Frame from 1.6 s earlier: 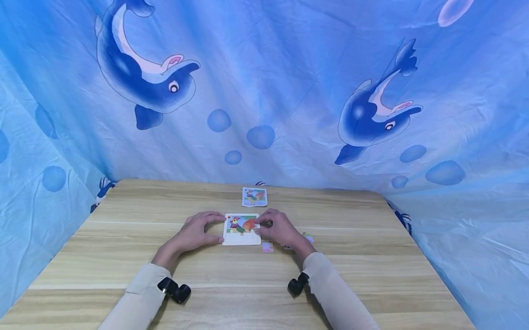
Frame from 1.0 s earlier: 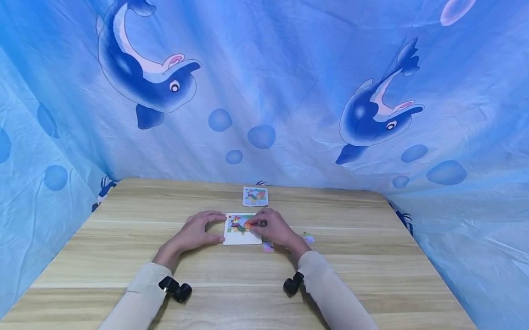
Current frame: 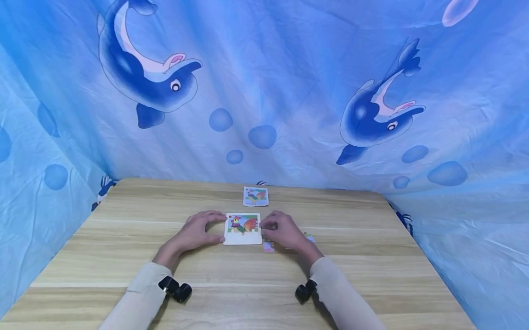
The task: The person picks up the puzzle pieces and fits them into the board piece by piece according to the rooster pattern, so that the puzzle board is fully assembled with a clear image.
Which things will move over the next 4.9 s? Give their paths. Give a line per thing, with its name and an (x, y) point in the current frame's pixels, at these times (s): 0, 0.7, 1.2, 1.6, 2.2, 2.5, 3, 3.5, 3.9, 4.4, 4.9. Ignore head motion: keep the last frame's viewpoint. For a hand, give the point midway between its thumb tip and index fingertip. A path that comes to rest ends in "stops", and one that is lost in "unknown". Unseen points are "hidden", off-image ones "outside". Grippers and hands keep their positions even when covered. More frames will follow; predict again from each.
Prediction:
pink-purple corner puzzle piece: (268, 247) (268, 247) (268, 247) (266, 241) (245, 237) (237, 236) (233, 236) stops
right hand: (255, 231) (266, 249) (267, 249) (264, 245) (243, 240) (234, 239) (230, 239) (228, 239) (226, 237) (226, 238) (248, 234)

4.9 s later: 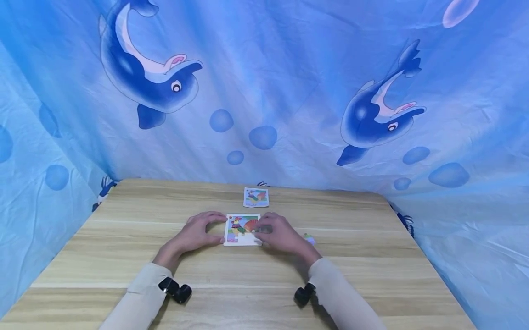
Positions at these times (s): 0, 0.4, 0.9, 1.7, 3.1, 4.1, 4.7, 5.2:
yellow and purple puzzle piece: (293, 245) (293, 245) (291, 245) (291, 244) (252, 236) (243, 237) stops
right hand: (248, 235) (279, 241) (289, 247) (289, 248) (249, 236) (240, 240) (234, 239) (234, 240)

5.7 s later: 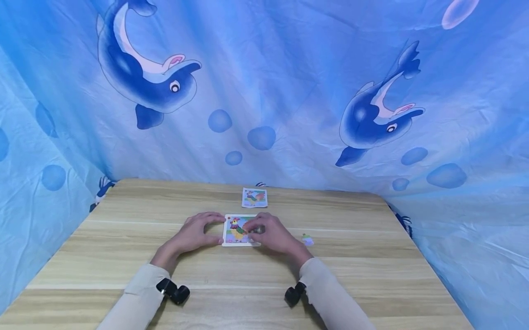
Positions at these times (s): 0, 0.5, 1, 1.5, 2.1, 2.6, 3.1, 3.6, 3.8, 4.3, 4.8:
green and lavender corner puzzle piece: (308, 240) (308, 240) (308, 240) (308, 240) (307, 241) (304, 237) (285, 235) (258, 236) (253, 238) (252, 238) hidden
right hand: (241, 235) (283, 233) (308, 239) (306, 242) (303, 242) (302, 240) (283, 236) (257, 238) (252, 239) (250, 241) unknown

